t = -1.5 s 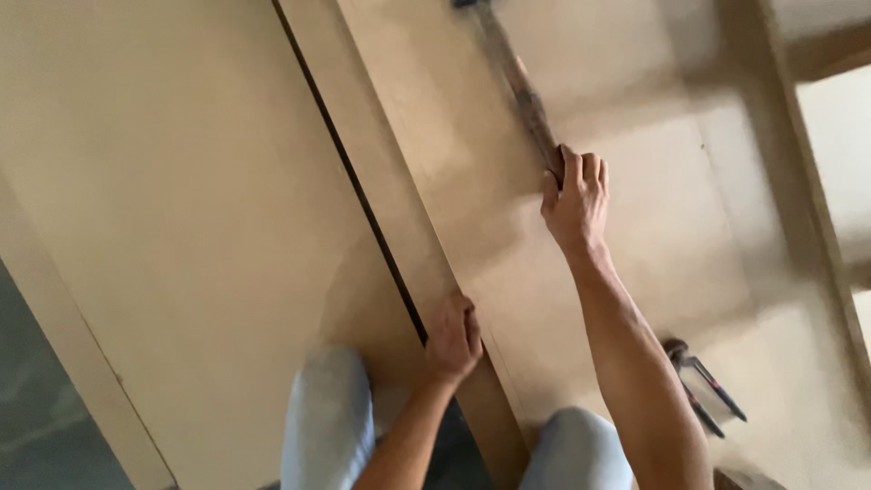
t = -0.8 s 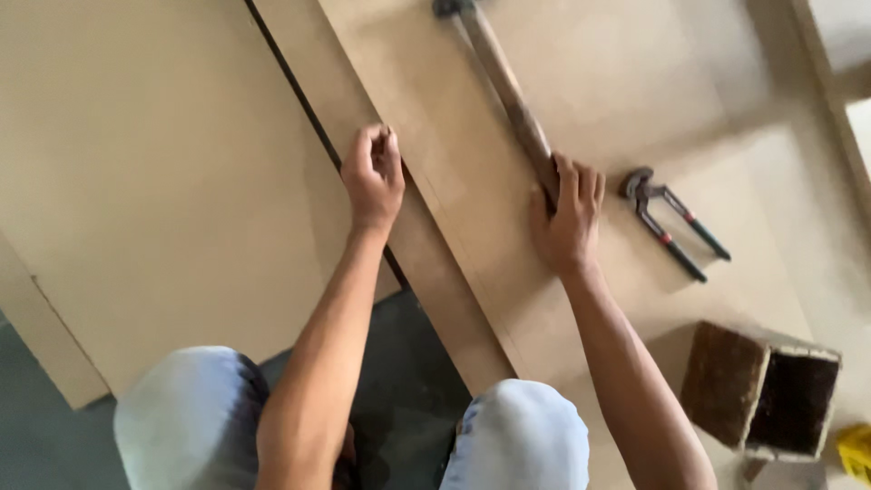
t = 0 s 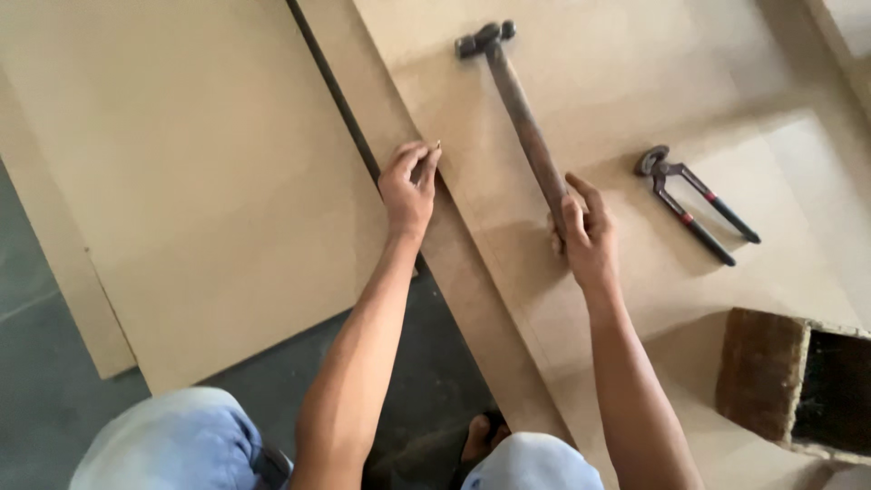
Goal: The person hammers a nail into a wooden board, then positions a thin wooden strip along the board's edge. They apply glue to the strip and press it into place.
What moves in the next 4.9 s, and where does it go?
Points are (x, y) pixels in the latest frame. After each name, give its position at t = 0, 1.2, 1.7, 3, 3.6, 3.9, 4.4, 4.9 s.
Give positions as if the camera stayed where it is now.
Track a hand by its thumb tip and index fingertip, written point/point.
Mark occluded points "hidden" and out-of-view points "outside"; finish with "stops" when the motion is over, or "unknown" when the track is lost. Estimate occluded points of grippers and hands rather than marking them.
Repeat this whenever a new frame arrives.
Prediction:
ball-peen hammer: (523, 122) (560, 159) (541, 140) (544, 147) (542, 146) (536, 139) (537, 216) (528, 212)
small nail: (437, 146) hidden (453, 167) (458, 172) (458, 172) (457, 174) (453, 174) (450, 177)
left hand: (436, 152)/(432, 149) (456, 171)/(452, 174) (451, 169)/(449, 167) (457, 176)/(454, 172) (456, 175)/(455, 172) (457, 178)/(454, 175) (452, 174)/(449, 171) (447, 177)/(445, 172)
right hand: (568, 201)/(565, 182) (598, 212)/(575, 209) (588, 212)/(566, 209) (580, 212)/(560, 218) (580, 209)/(559, 213) (562, 218)/(559, 223) (598, 303)/(608, 283) (594, 305)/(606, 281)

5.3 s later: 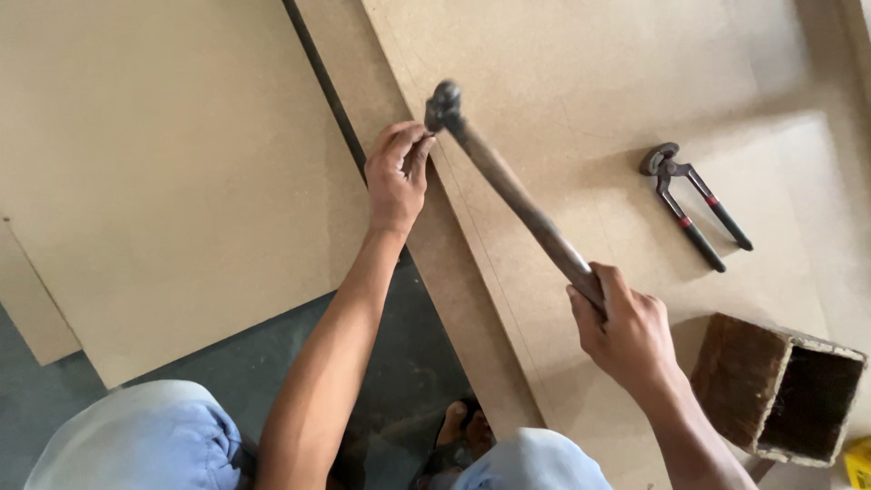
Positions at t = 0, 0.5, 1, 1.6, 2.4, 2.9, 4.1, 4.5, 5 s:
ball-peen hammer: (512, 191) (511, 191) (518, 185) (510, 191) (466, 194) (481, 185) (473, 196) (512, 217) (473, 194)
small nail: (431, 135) (432, 136) (432, 139) (426, 139) (423, 150) (423, 146) (424, 144) (430, 140) (430, 140)
left hand: (429, 138)/(427, 132) (430, 139)/(429, 133) (428, 139)/(426, 134) (431, 135)/(420, 134) (428, 148)/(418, 144) (431, 149)/(418, 152) (425, 149)/(414, 149) (459, 185)/(376, 144) (456, 187)/(375, 144)
right hand: (572, 293)/(591, 271) (570, 293)/(587, 275) (568, 292)/(583, 273) (497, 233)/(500, 226) (492, 264)/(507, 245) (503, 260)/(522, 238) (487, 260)/(503, 242) (500, 265)/(516, 245) (478, 259)/(494, 250)

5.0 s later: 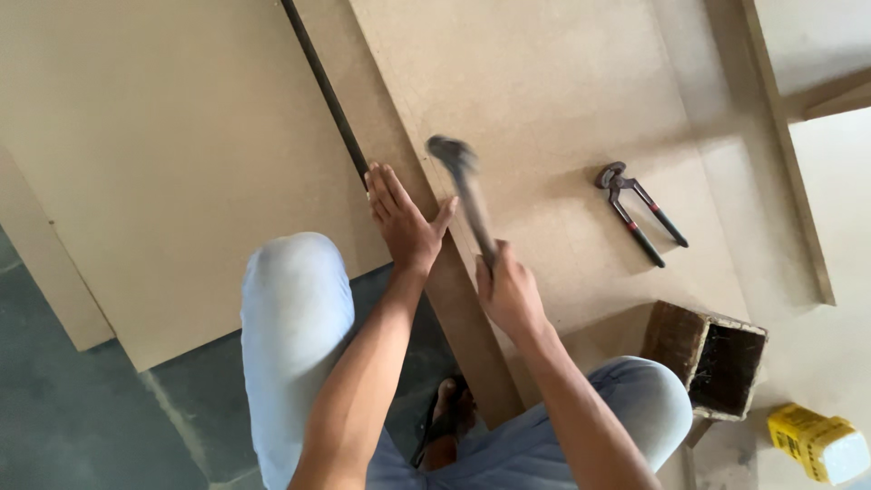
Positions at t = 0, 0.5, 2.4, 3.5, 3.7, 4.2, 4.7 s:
ball-peen hammer: (470, 201) (457, 195) (658, 408) (681, 402) stops
wooden box of nails: (706, 359) (706, 359) (706, 359) (695, 242) (698, 266) (690, 419) (651, 388)
left hand: (453, 198)/(380, 166) (448, 199)/(381, 164) (431, 158)/(401, 120) (528, 283)/(540, 253) stops
right hand: (479, 258)/(491, 249) (474, 249)/(488, 240) (623, 411)/(629, 421) (639, 259)/(654, 266) (661, 287)/(669, 300) (695, 425)/(706, 437) (614, 388)/(648, 393)

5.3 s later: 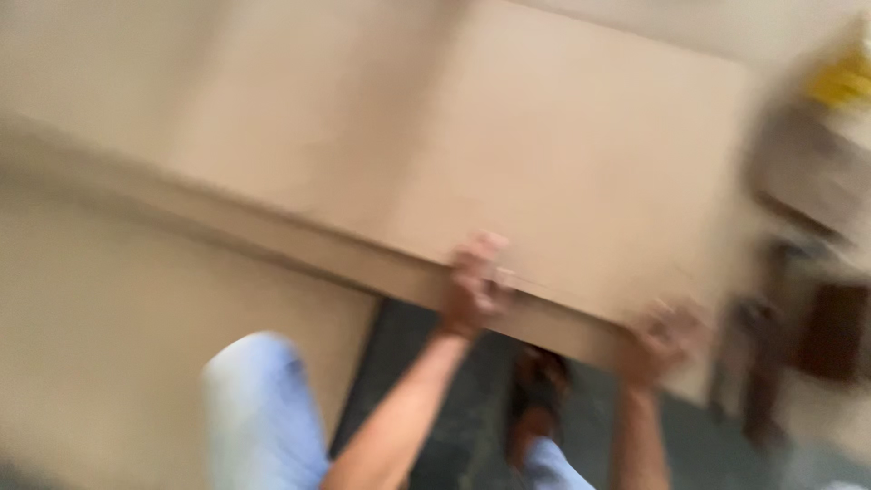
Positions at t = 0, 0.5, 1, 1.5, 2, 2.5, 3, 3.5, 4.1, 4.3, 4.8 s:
left hand: (503, 268)/(500, 243) (486, 277)/(440, 235) (355, 356)/(347, 314) (187, 397)/(168, 381) (166, 384)/(152, 368) (102, 450)/(108, 431) outside outside outside outside outside
right hand: (634, 285)/(664, 270) (580, 247)/(593, 235) (494, 222)/(495, 218) (275, 297)/(271, 289) (272, 290)/(267, 275) (192, 405)/(200, 389) outside/(103, 485) outside outside outside outside

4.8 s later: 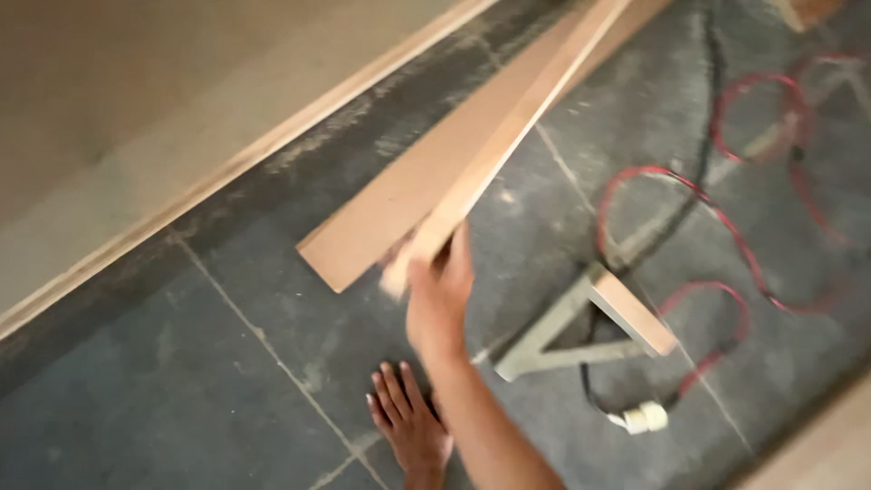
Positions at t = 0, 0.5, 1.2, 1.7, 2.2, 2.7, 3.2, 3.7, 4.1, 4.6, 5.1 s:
thin wooden strip: (510, 136) (720, 390) outside outside outside outside outside outside outside outside outside
left hand: (434, 390)/(401, 365) (419, 375)/(408, 381) outside outside outside outside outside outside outside outside outside
right hand: (416, 255)/(429, 222) outside outside outside outside outside outside outside outside outside outside

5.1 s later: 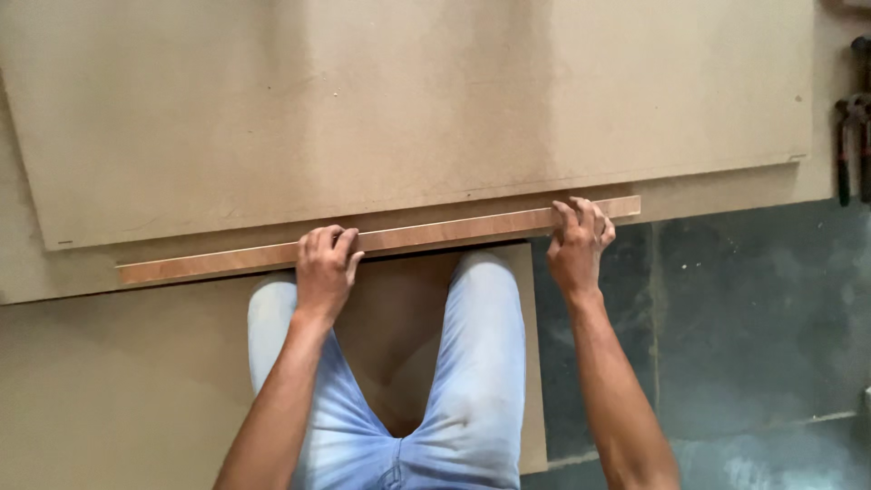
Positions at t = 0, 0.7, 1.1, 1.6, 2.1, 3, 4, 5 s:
rectangular MDF board: (408, 95) (408, 95) (397, 83) (390, 66) (330, 117) (355, 141) (304, 176) (304, 176)
thin wooden strip: (384, 241) (389, 268) (389, 268) (389, 268) (389, 268) hidden hidden hidden
left hand: (361, 255)/(351, 230) (346, 241)/(344, 233) (345, 244)/(364, 247) (324, 223)/(336, 223) (285, 238)/(301, 237) (293, 258)/(304, 261) (106, 234)/(48, 240) (104, 244)/(119, 242)
right hand: (559, 232)/(557, 205) (468, 221)/(483, 226) (477, 218)/(487, 227) (484, 222)/(496, 233) (567, 248)/(558, 239) (508, 283)/(517, 279) (70, 174)/(61, 105) (42, 182)/outside

